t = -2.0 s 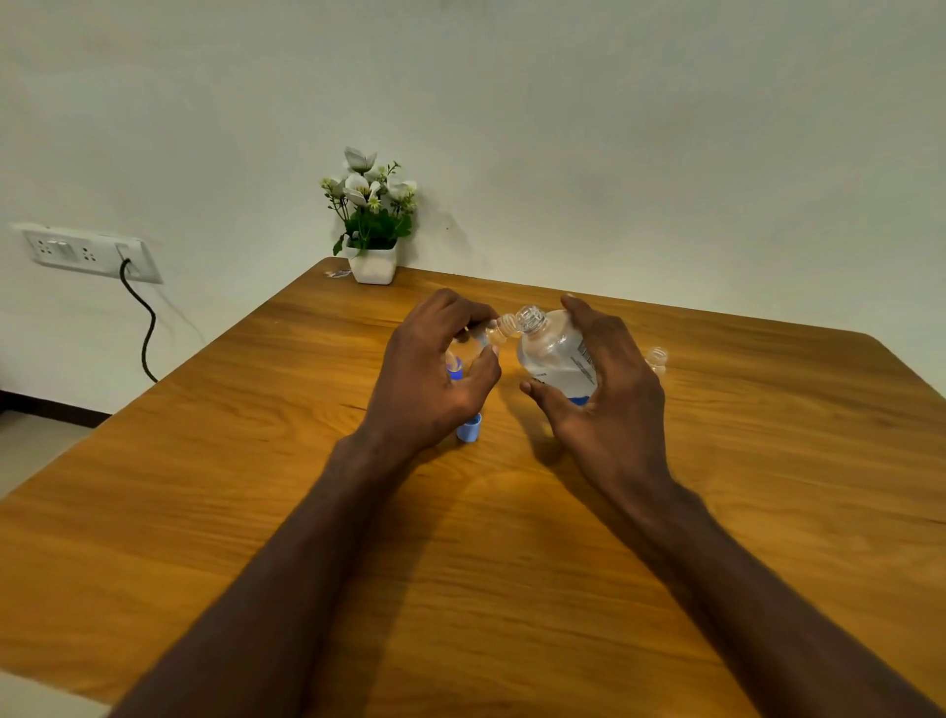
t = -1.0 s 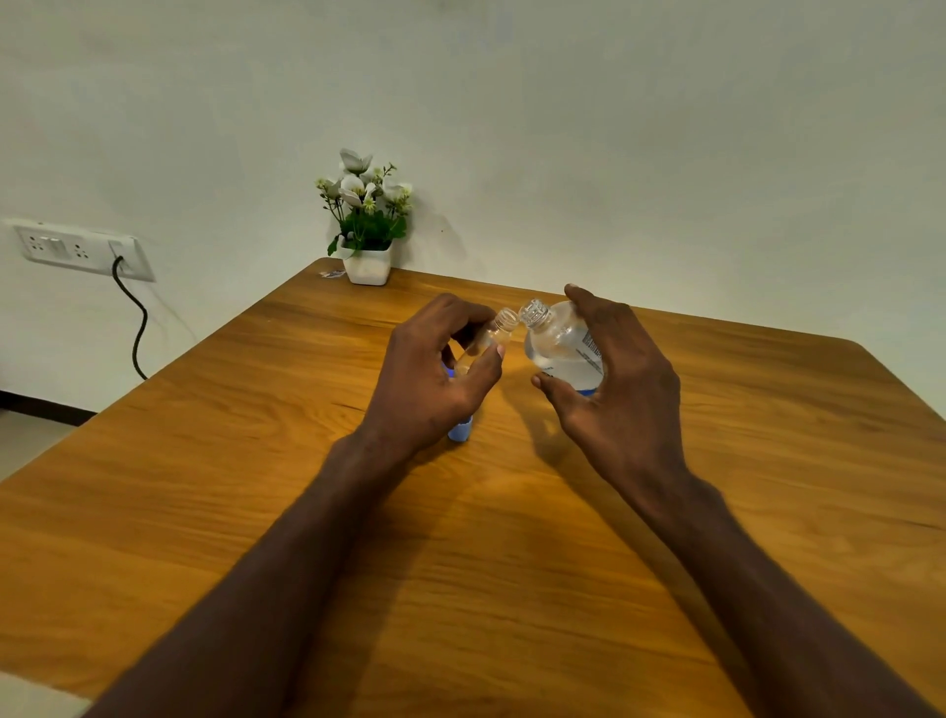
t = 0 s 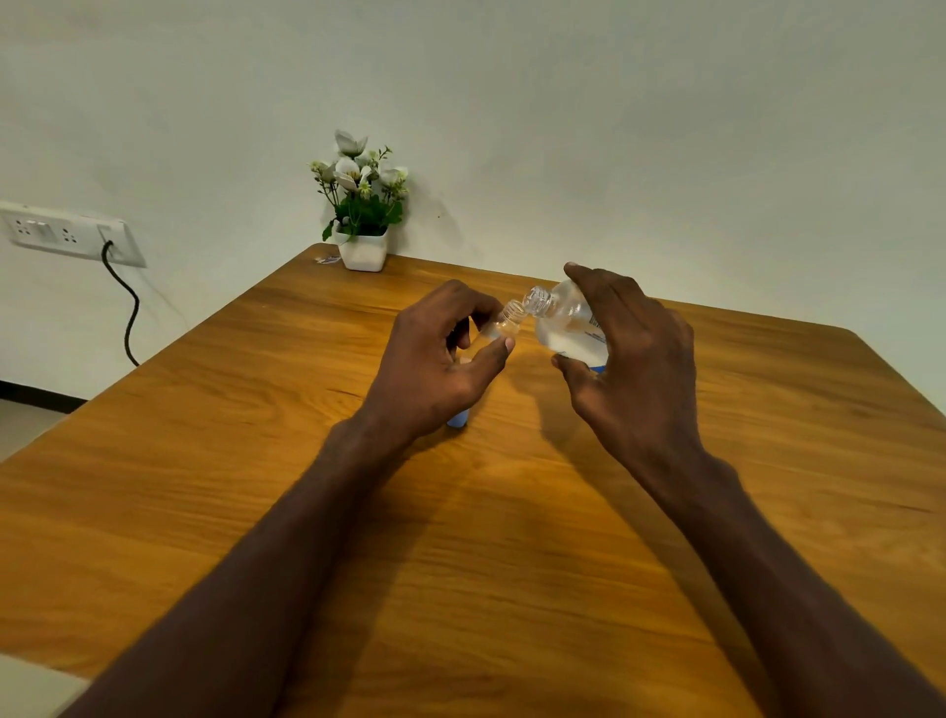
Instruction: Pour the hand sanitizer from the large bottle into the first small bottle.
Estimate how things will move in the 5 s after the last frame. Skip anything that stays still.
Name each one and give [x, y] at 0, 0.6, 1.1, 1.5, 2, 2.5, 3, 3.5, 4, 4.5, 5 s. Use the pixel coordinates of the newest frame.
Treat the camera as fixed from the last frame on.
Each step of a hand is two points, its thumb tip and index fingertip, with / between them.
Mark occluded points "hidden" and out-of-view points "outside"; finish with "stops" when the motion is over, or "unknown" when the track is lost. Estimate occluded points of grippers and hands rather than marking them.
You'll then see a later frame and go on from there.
small clear bottle: [497, 327] [494, 328] [496, 331] [499, 332] [498, 333] [499, 336] [497, 339] [497, 342] stops
right hand: [554, 364]/[580, 269] [552, 365]/[579, 267] [565, 359]/[583, 262] [569, 359]/[582, 262] [574, 359]/[581, 262] [575, 360]/[581, 262] [576, 358]/[581, 264] stops

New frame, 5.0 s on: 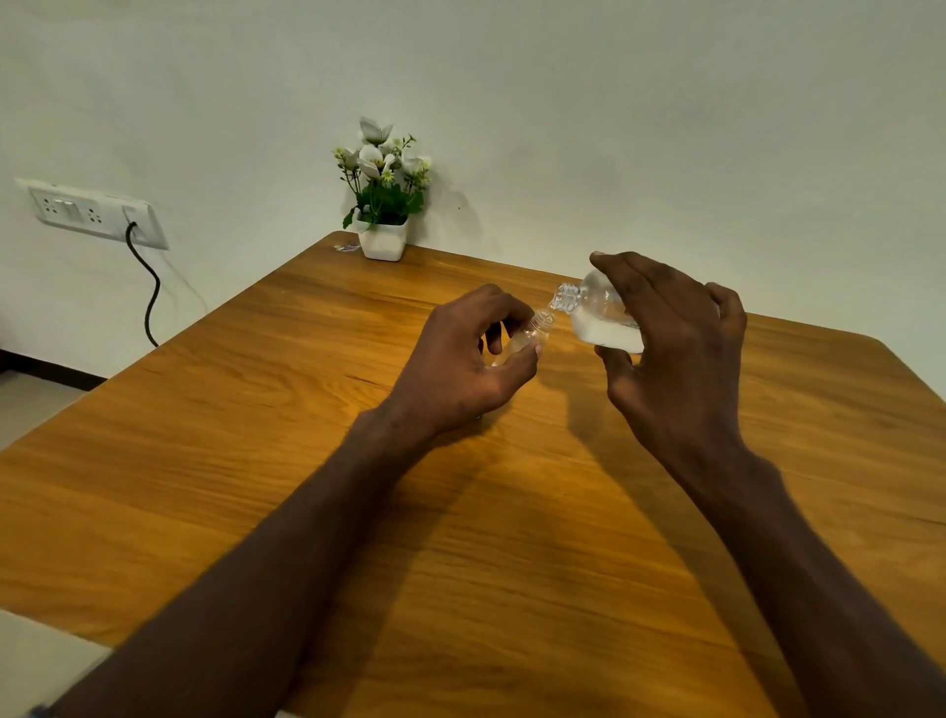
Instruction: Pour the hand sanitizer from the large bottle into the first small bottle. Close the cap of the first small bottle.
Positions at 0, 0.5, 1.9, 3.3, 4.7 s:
small clear bottle: [525, 338] [526, 336] [529, 333] [473, 317] [449, 317]
light blue cap: hidden hidden hidden [445, 386] [511, 285]
left hand: [536, 344]/[529, 329] [537, 341]/[531, 326] [538, 344]/[531, 325] [482, 309]/[479, 296] [458, 311]/[448, 287]
right hand: [605, 354]/[611, 254] [604, 354]/[611, 255] [593, 354]/[605, 255] [561, 314]/[648, 258] [496, 291]/[512, 263]

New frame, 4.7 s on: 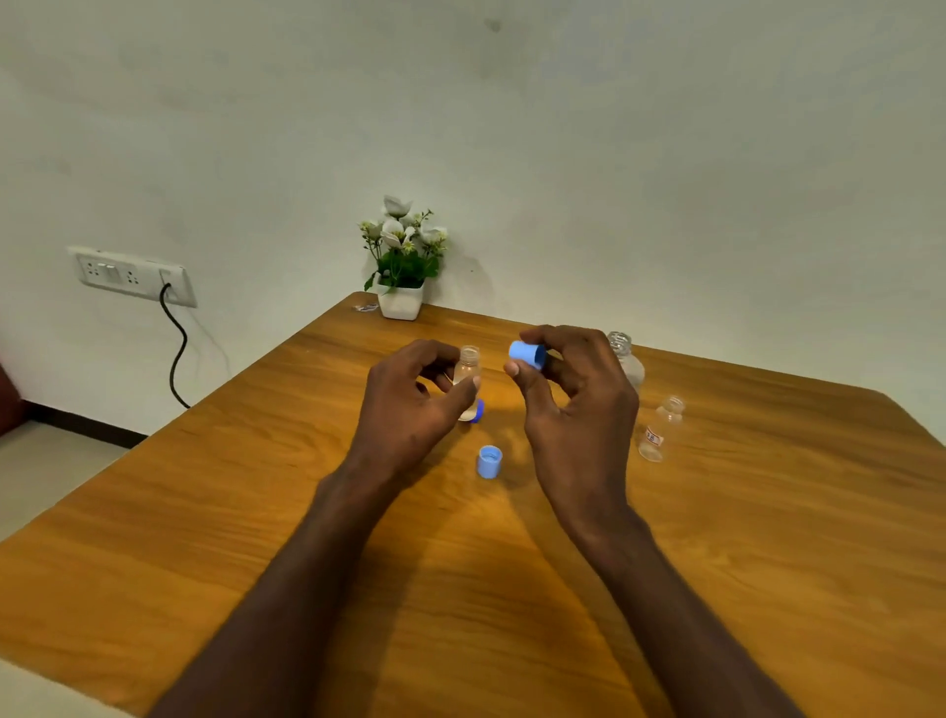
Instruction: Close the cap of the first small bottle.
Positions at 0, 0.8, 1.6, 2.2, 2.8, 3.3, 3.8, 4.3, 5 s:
small clear bottle: [467, 380] [510, 404] [509, 406] [503, 406] [501, 404] [501, 400] [502, 403] [503, 408] [515, 402]
left hand: [475, 375]/[466, 352] [510, 396]/[513, 379] [507, 392]/[517, 364] [498, 389]/[513, 366] [497, 387]/[510, 367] [497, 383]/[509, 363] [497, 385]/[511, 365] [496, 383]/[510, 367] [509, 388]/[524, 369]
right hand: [512, 360]/[527, 334] [525, 347]/[527, 322] [518, 354]/[523, 327] [523, 359]/[527, 325] [531, 360]/[522, 329] [520, 358]/[527, 327] [508, 362]/[547, 305] [500, 366]/[541, 312] [520, 363]/[528, 342]

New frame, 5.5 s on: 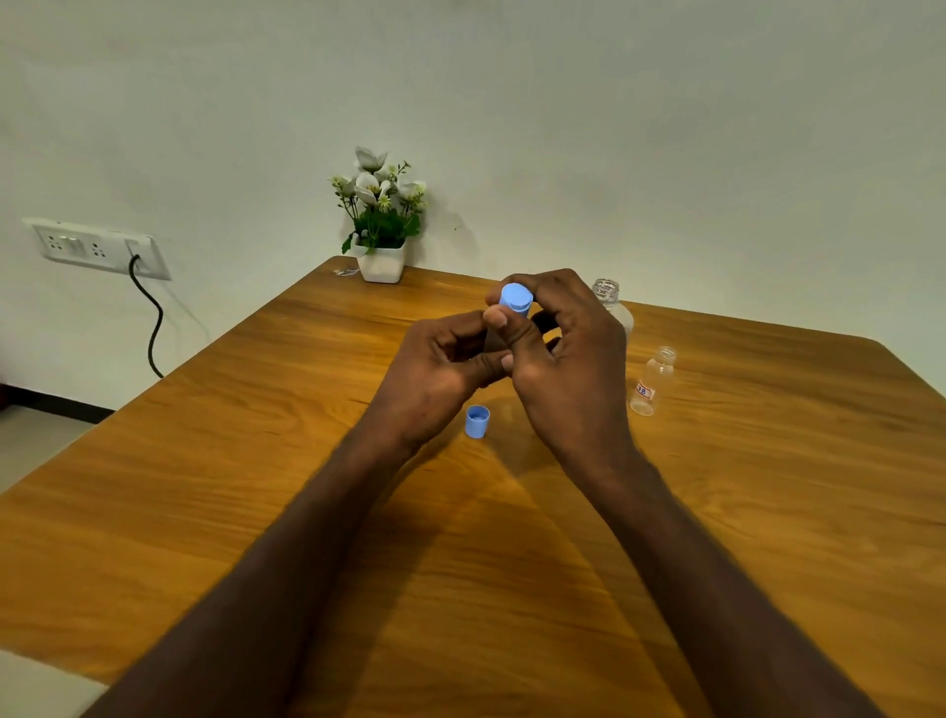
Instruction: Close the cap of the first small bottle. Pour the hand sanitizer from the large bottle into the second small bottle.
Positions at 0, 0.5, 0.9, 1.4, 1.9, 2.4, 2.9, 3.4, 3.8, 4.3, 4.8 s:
large clear bottle with dark blue label: [618, 314] [618, 314] [618, 314] [618, 314] [618, 314] [618, 314] [589, 343] [737, 293] [819, 321] [756, 333] [720, 342]
small clear bottle: [500, 343] [509, 334] [503, 357] [451, 357] [458, 377] stops
small clear bottle with sticker: [652, 382] [652, 382] [652, 382] [652, 382] [652, 382] [652, 382] [652, 382] [652, 382] [652, 382] [636, 348] [666, 335]
light blue cap: [516, 301] [518, 282] [514, 297] [447, 316] [460, 342] stops
left hand: [513, 351]/[527, 328] [513, 337]/[529, 348] [502, 358]/[525, 366] [467, 359]/[465, 352] [481, 380]/[465, 374] [424, 292]/[419, 325] [493, 319]/[487, 327] [590, 350]/[588, 328] [685, 384]/[653, 351] [615, 356]/[642, 323] [640, 335]/[652, 301]
right hand: [501, 307]/[499, 285] [520, 286]/[518, 259] [500, 301]/[487, 287] [486, 319]/[506, 273] [508, 327]/[502, 302] [588, 280]/[657, 260] [544, 332]/[622, 298] [682, 257]/[795, 242] [764, 292]/[866, 285] [710, 312]/[797, 294] [668, 334]/[750, 300]

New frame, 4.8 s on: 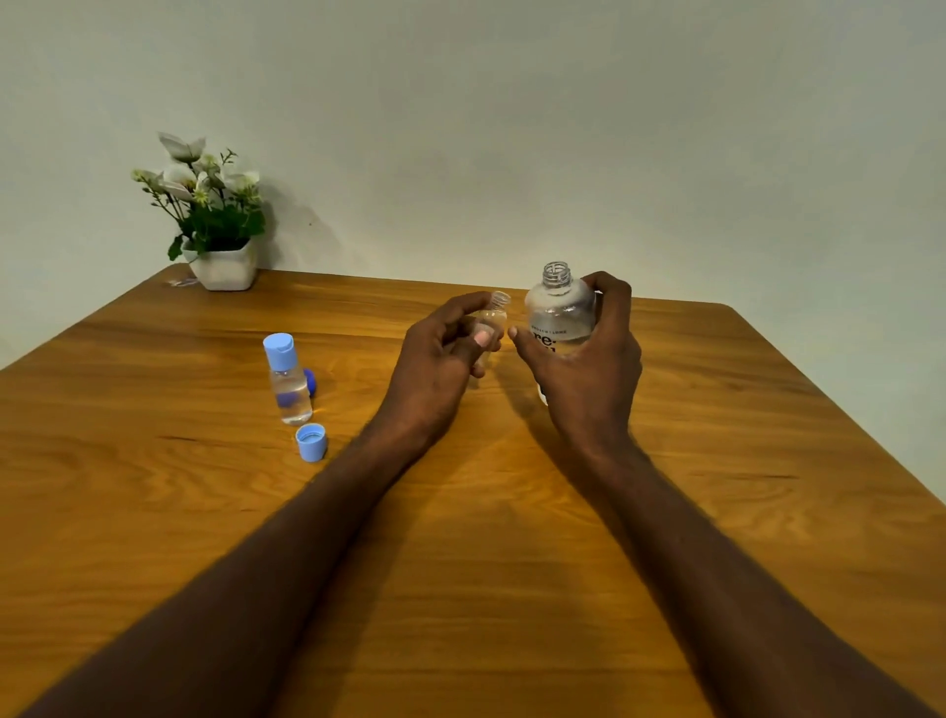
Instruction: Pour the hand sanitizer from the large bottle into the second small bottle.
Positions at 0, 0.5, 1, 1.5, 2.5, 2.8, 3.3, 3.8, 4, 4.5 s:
left hand: [486, 326]/[493, 289] [482, 326]/[488, 298] [488, 341]/[494, 314] [486, 344]/[492, 317] [486, 349]/[492, 321] stops
right hand: [511, 322]/[585, 279] [523, 337]/[577, 273] [538, 352]/[569, 277] [552, 358]/[564, 275] [565, 358]/[559, 274] stops

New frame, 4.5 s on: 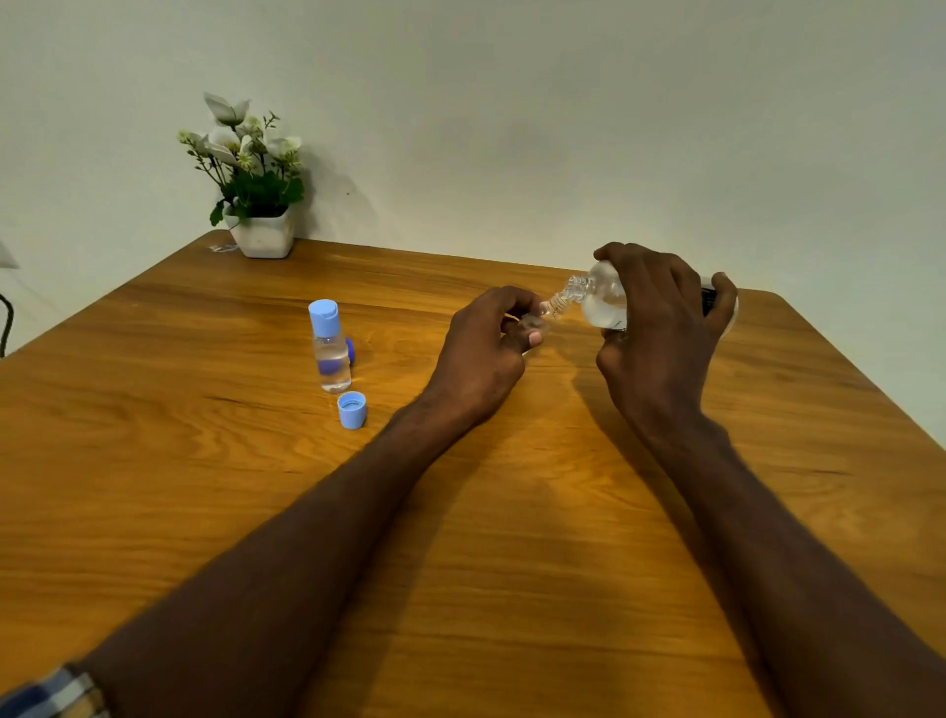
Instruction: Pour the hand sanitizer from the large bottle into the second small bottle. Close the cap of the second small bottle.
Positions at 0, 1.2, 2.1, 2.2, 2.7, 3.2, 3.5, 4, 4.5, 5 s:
small clear bottle with sticker: [541, 317] [541, 321] [541, 320] [541, 320] [542, 319] [536, 312] [523, 305] [506, 287] [445, 312] [312, 371]
left hand: [531, 328]/[538, 304] [533, 331]/[538, 306] [532, 332]/[537, 309] [533, 332]/[538, 309] [533, 333]/[538, 309] [532, 319]/[534, 296] [520, 310]/[526, 286] [513, 288]/[499, 262] [455, 318]/[443, 290] [323, 380]/[309, 340]
right hand: [615, 339]/[609, 251] [615, 340]/[607, 252] [612, 340]/[606, 251] [611, 340]/[607, 252] [612, 341]/[605, 252] [561, 313]/[627, 245] [570, 291]/[644, 246] [601, 278]/[625, 225] [511, 316]/[513, 282] [345, 431]/[338, 369]

